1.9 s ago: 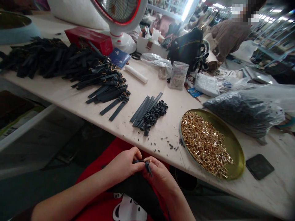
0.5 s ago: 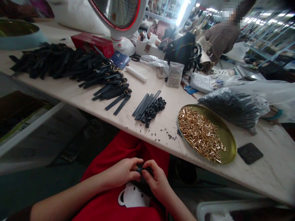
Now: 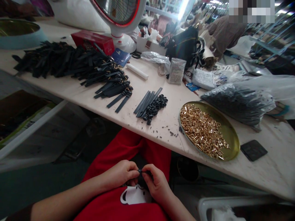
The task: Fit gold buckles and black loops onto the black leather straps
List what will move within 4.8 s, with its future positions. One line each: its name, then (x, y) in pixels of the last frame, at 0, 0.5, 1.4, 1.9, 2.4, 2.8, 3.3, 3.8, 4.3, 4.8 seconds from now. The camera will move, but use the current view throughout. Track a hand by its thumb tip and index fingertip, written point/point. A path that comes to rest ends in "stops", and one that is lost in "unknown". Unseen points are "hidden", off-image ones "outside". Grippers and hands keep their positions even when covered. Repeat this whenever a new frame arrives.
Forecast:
black leather strap with gold buckle: (140, 172) (138, 181) (137, 120) (128, 86) (129, 95) stops
black leather strap: hidden hidden hidden (139, 103) (139, 101) (138, 104) (129, 139) (146, 132) (158, 129) (155, 125)
small black loop: hidden hidden hidden hidden hidden hidden (161, 110) (168, 111) stops
small black loop: hidden hidden hidden hidden hidden hidden (161, 114) (158, 126) (159, 128) hidden
left hand: (139, 173)/(139, 179) (136, 182)/(134, 187) (137, 119)/(139, 120) (130, 88)/(134, 87) (143, 98)/(142, 98) (141, 104)/(139, 110) (137, 132)/(140, 132) (145, 131)/(144, 138) (159, 126)/(160, 128) (157, 125)/(155, 129)
right hand: (145, 174)/(142, 174) (142, 183)/(140, 182) (154, 133)/(159, 123) unknown

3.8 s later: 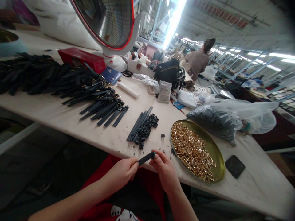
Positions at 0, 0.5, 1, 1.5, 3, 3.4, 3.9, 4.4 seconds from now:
black leather strap: (141, 162) (153, 157) (150, 153) (154, 153) (146, 157) (146, 170) (147, 174) (148, 158)
gold buckle: hidden hidden hidden (164, 156) (153, 161) (148, 170) (147, 173) (147, 157)
left hand: (140, 164)/(139, 173) (155, 156)/(155, 156) (152, 154)/(151, 159) (164, 157)/(161, 160) (152, 160)/(150, 165) (149, 176)/(150, 179) (150, 176)/(144, 184) (152, 161)/(152, 158)
right hand: (155, 155)/(153, 151) (159, 158)/(163, 144) (177, 135)/(177, 138) (168, 155)/(164, 158) (156, 159)/(154, 157) (151, 171)/(149, 168) (153, 175)/(151, 181) (166, 143)/(159, 148)

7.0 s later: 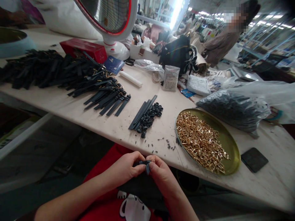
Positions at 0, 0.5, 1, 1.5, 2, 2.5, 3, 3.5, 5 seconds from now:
black leather strap: (145, 164) (141, 183) (139, 171) (129, 133) (123, 109) stops
black leather strap: hidden hidden hidden (137, 114) (134, 109) (135, 158) (123, 158) (139, 144) (151, 150)
small black loop: hidden hidden hidden hidden hidden hidden (143, 133) (157, 131) (149, 150)
left hand: (146, 166)/(145, 166) (141, 187)/(144, 179) (141, 176)/(138, 185) (134, 114)/(132, 114) (132, 115)/(133, 111) (130, 158)/(134, 157) (134, 146)/(136, 147) (145, 140)/(147, 144) (150, 151)/(151, 144)
right hand: (149, 163)/(150, 167) (145, 183)/(144, 183) (142, 173)/(138, 170) (151, 138)/(148, 134) (152, 138)/(147, 135) (186, 130)/(183, 129) (143, 136)/(142, 133) (157, 130)/(158, 128) (152, 151)/(149, 155)

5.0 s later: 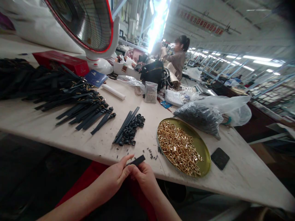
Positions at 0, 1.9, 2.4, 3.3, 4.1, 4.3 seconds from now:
black leather strap: (133, 163) hidden (124, 160) (126, 178) (126, 169) (122, 158)
gold buckle: hidden (132, 166) (131, 162) (124, 179) (123, 168) hidden
right hand: (133, 165)/(131, 170) (135, 164)/(132, 161) (133, 162)/(133, 159) (132, 175)/(129, 180) (127, 171)/(128, 175) (135, 144)/(134, 150)

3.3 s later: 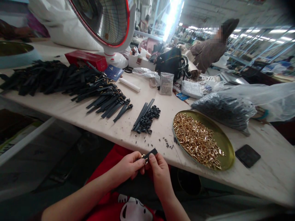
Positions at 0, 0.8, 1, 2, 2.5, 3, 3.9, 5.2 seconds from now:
black leather strap: (146, 157) (146, 153) (141, 145) (145, 153) (142, 156) (142, 158) (143, 169) (130, 120)
gold buckle: (144, 158) (143, 150) hidden hidden (140, 154) (144, 151) hidden (138, 116)
small black loop: hidden hidden hidden (148, 152) (143, 155) hidden hidden hidden
left hand: (149, 159)/(144, 165) (147, 153)/(144, 152) (144, 144)/(145, 146) (147, 155)/(147, 159) (144, 156)/(145, 151) (145, 152)/(140, 153) (144, 172)/(143, 172) (132, 120)/(134, 118)
right hand: (151, 156)/(148, 160) (146, 153)/(147, 156) (153, 131)/(151, 137) (151, 150)/(149, 148) (148, 152)/(144, 156) (143, 154)/(143, 155) (148, 163)/(149, 164) (149, 139)/(150, 131)

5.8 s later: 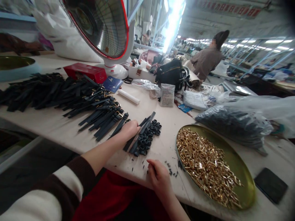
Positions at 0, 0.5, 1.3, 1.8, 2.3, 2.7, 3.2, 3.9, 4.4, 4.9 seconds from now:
black leather strap: (136, 135) (154, 211) (129, 190) (122, 192) (134, 181) (139, 199) (146, 212) (147, 177) (150, 177) (141, 203)
small black loop: hidden hidden hidden (144, 154) (151, 178) (151, 193) (146, 210) hidden hidden hidden
gold buckle: hidden hidden hidden hidden hidden hidden hidden hidden (162, 189) (150, 194)
left hand: (140, 127)/(137, 128) (144, 187)/(150, 184) (139, 170)/(141, 170) (134, 173)/(138, 174) (137, 185)/(144, 185) (137, 201)/(134, 215) (145, 217)/outside (149, 179)/(147, 184) (158, 185)/(156, 185) (141, 203)/(138, 216)
right hand: (151, 167)/(146, 162) (151, 195)/(146, 202) (150, 153)/(148, 148) (146, 156)/(144, 158) (153, 177)/(151, 170) (153, 195)/(153, 188) (149, 215)/(149, 204) (186, 161)/(185, 163) (166, 184)/(165, 188) (151, 196)/(153, 186)

